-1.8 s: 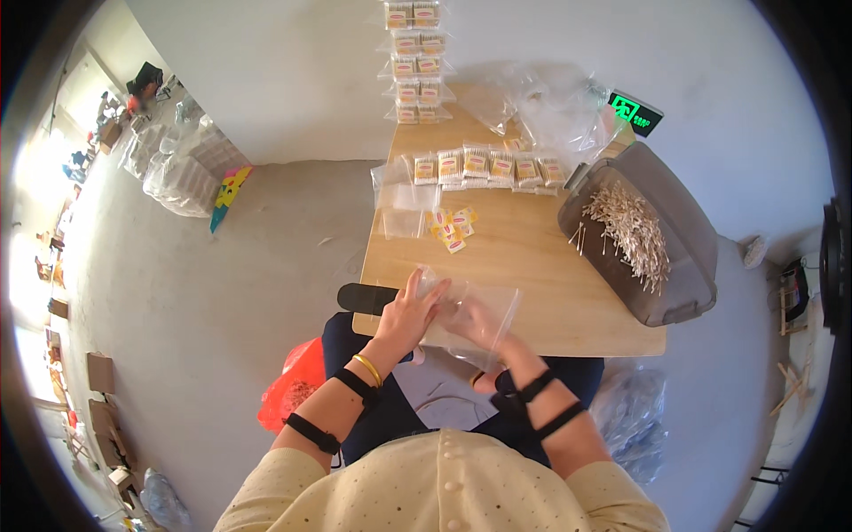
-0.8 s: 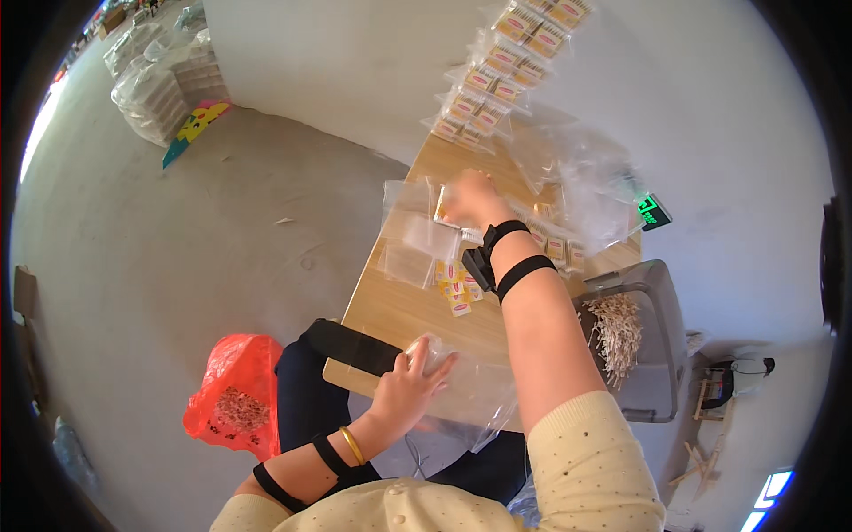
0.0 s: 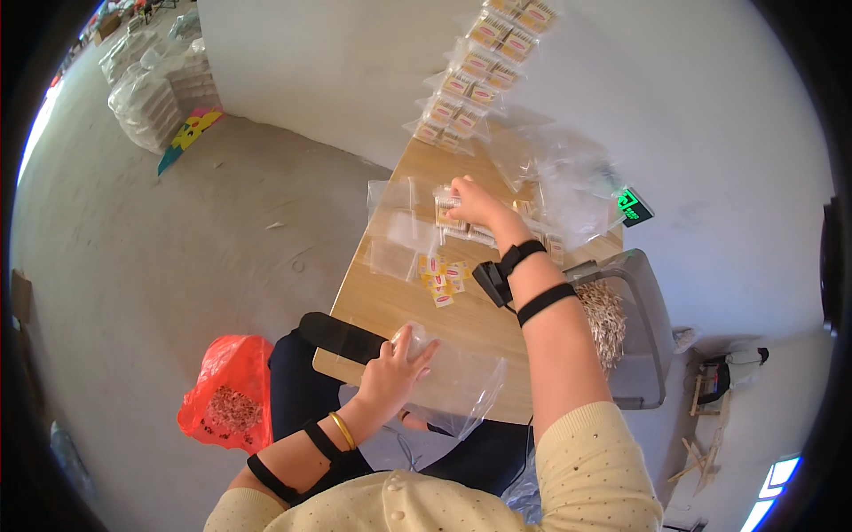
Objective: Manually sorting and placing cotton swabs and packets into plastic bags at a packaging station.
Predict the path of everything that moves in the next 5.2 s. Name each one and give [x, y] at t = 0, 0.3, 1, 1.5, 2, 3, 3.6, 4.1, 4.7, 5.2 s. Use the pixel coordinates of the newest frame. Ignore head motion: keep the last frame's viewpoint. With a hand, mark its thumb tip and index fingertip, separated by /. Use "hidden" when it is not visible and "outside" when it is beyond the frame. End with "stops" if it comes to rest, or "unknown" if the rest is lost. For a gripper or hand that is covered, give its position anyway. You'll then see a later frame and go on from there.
large clear zip bag: [453, 380] [443, 376] [431, 366] [417, 369] [400, 361] [415, 376] [411, 379] [410, 375] stops
cotton swab packets with yellow labels: [449, 205] [520, 321] [503, 385] [411, 375] [382, 347] [393, 354] hidden hidden hidden hidden
left hand: [421, 372]/[434, 341] [420, 365]/[434, 336] [408, 354]/[422, 328] [413, 356]/[424, 327] [414, 422]/[409, 390] [386, 374]/[385, 311] [386, 372]/[396, 329] [389, 369]/[390, 315] [384, 362]/[400, 329] [381, 365]/[407, 328]
right hand: [442, 216]/[451, 194] [515, 319]/[517, 295] [500, 387]/[503, 375] [407, 375]/[404, 352] [381, 365]/[380, 338] [393, 363]/[382, 350] [388, 367]/[402, 334] [387, 357]/[385, 329] [386, 365]/[382, 347] [382, 361]/[380, 351]

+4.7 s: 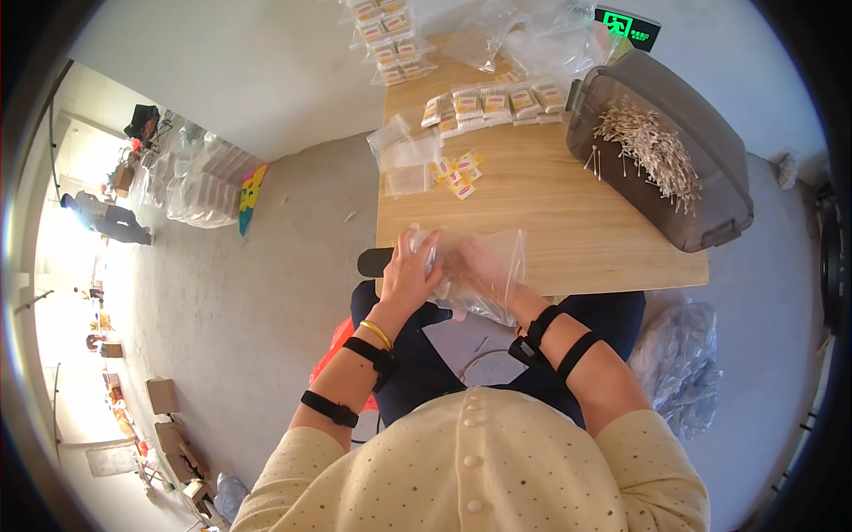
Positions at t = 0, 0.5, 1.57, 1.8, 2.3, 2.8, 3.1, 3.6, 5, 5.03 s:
large clear zip bag: [466, 271] [469, 269] [459, 246] [465, 252] [466, 254] [464, 256] [468, 255] [463, 252] stops
cotton swab packets with yellow labels: [494, 101] [494, 101] [494, 101] [494, 101] [501, 102] [469, 103] [491, 98] [556, 217] hidden hidden
left hand: [439, 266]/[440, 230] [440, 271]/[444, 226] [450, 254]/[454, 224] [461, 256]/[461, 223] [452, 262]/[459, 240] [452, 264]/[460, 243] [452, 262]/[460, 242] [448, 254]/[460, 235] [457, 258]/[448, 218] [461, 258]/[452, 218]
right hand: [453, 272]/[441, 256] [448, 270]/[443, 261] [444, 241]/[437, 238] [522, 240]/[521, 243] [502, 105]/[527, 101] [473, 106]/[497, 97] [493, 109]/[513, 101] [556, 239]/[570, 222] [450, 258]/[446, 229] [449, 256]/[444, 226]

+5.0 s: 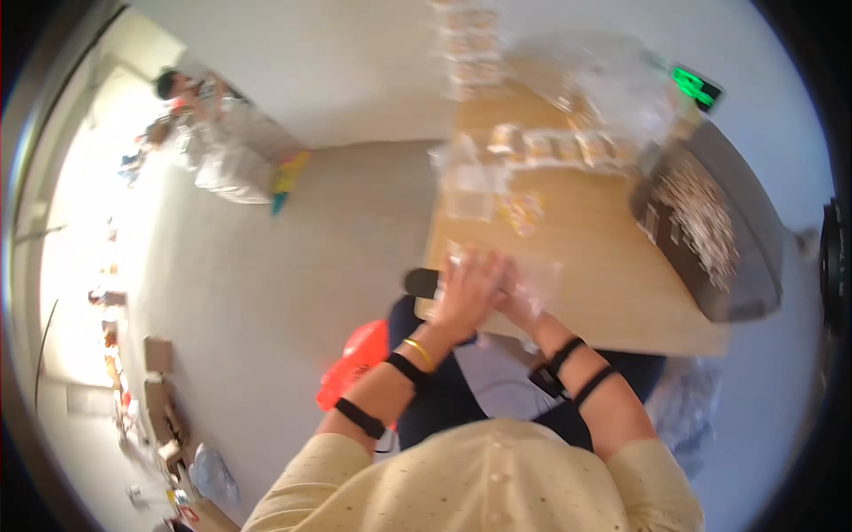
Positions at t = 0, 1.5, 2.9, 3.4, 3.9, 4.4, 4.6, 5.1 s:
large clear zip bag: [501, 287] [500, 293] [498, 291] [497, 289] [485, 300] [479, 297] [482, 301] [486, 299]
cotton swab packets with yellow labels: [539, 146] [534, 149] [571, 291] [533, 294] [485, 308] [470, 309] [457, 306] hidden
left hand: [501, 298]/[500, 257] [504, 308]/[505, 270] [488, 294]/[504, 261] [496, 297]/[501, 261] [498, 314]/[499, 269] [516, 363]/[506, 363] [525, 368]/[521, 364] [468, 321]/[458, 262]
right hand: [487, 292]/[489, 263] [534, 156]/[558, 150] [573, 295]/[581, 282] [521, 306]/[527, 291] [475, 323]/[469, 299] [471, 318]/[467, 297] [466, 318]/[470, 297] [474, 312]/[468, 289]

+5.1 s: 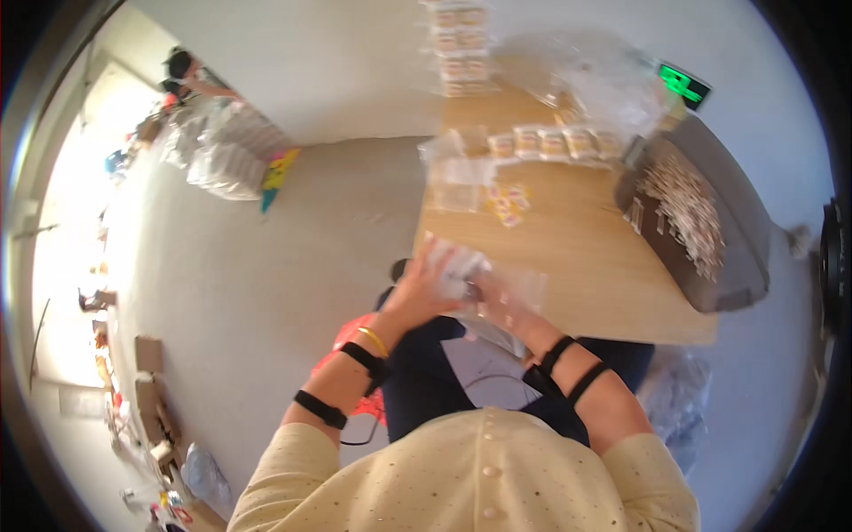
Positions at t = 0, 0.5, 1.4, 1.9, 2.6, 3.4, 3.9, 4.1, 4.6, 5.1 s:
large clear zip bag: [479, 286] [500, 293] [484, 291] stops
cotton swab packets with yellow labels: [527, 142] [527, 142] [527, 142] [527, 142] [527, 142] [527, 142] [534, 140] [508, 146] [544, 165] [565, 280]
left hand: [461, 306]/[453, 248] [487, 304]/[483, 255] [478, 296]/[490, 258] [438, 262]/[434, 239] [442, 247]/[433, 237] [474, 291]/[480, 265] unknown
right hand: [467, 299]/[462, 276] [491, 303]/[488, 284] [480, 303]/[478, 265] [478, 308]/[480, 280] [480, 299]/[478, 275] [547, 154]/[549, 152] [534, 140]/[550, 135] [510, 144]/[525, 141] [544, 174]/[558, 147] [559, 290]/[575, 273]

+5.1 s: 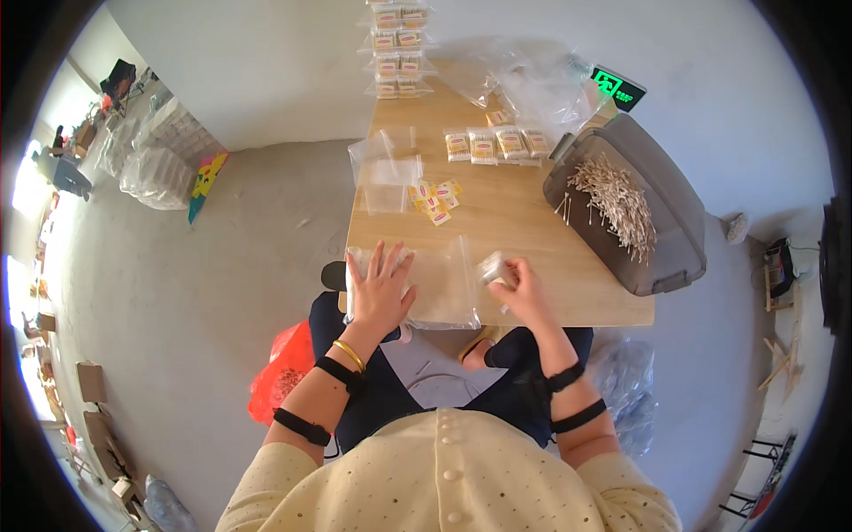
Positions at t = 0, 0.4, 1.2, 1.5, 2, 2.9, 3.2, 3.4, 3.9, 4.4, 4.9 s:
cotton swab packets with yellow labels: [497, 273] [431, 279] hidden hidden hidden hidden hidden hidden hidden hidden hidden
cotton swab packets with yellow labels: [482, 145] [482, 145] [482, 145] [482, 145] [482, 145] [482, 145] [482, 145] [482, 145] [482, 145] [483, 147] [449, 146]
left hand: [414, 289]/[409, 256] [421, 288]/[404, 243] [422, 295]/[412, 251] [432, 298]/[429, 257] [440, 279]/[447, 270] [443, 286]/[450, 281] [399, 275]/[406, 241] [406, 288]/[415, 252] [413, 291]/[427, 260] stops
right hand: [491, 284]/[506, 266] [418, 278]/[413, 270] [413, 287]/[408, 259] [409, 289]/[400, 262] [411, 295]/[403, 273] [410, 292]/[405, 264] [405, 294]/[404, 256] [406, 295]/[400, 259] [450, 286]/[441, 272] [482, 153]/[499, 146] [450, 152]/[465, 144]

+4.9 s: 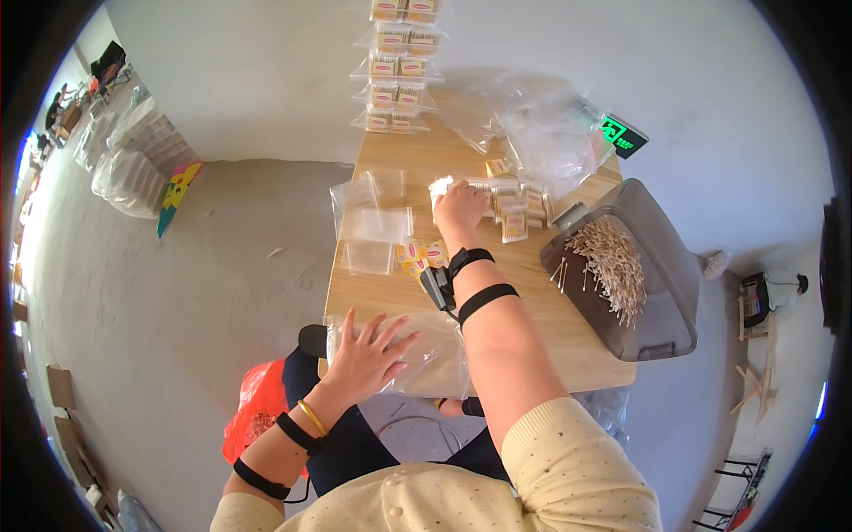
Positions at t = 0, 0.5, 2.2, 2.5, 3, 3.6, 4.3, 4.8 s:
large clear zip bag: [399, 354] [399, 351] [380, 359] [386, 363] [383, 361] [388, 350] stops
cotton swab packets with yellow labels: [443, 196] [479, 247] [406, 375] [401, 364] hidden hidden hidden hidden
cotton swab packets with yellow labels: [514, 223] [514, 223] [514, 223] [514, 223] [514, 223] [514, 223] [538, 241] [520, 204]
left hand: [403, 364]/[417, 334] [402, 360]/[417, 330] [445, 406]/[430, 411] [425, 400]/[424, 392] [394, 384]/[395, 330] [402, 369]/[399, 321] [390, 353]/[406, 321] [397, 358]/[406, 322]
right hand: [442, 199]/[460, 191] [478, 256]/[494, 242] [391, 379]/[378, 353] [393, 379]/[382, 354] [397, 380]/[389, 358] [397, 361]/[396, 337] [508, 238]/[522, 232] [502, 206]/[517, 204]

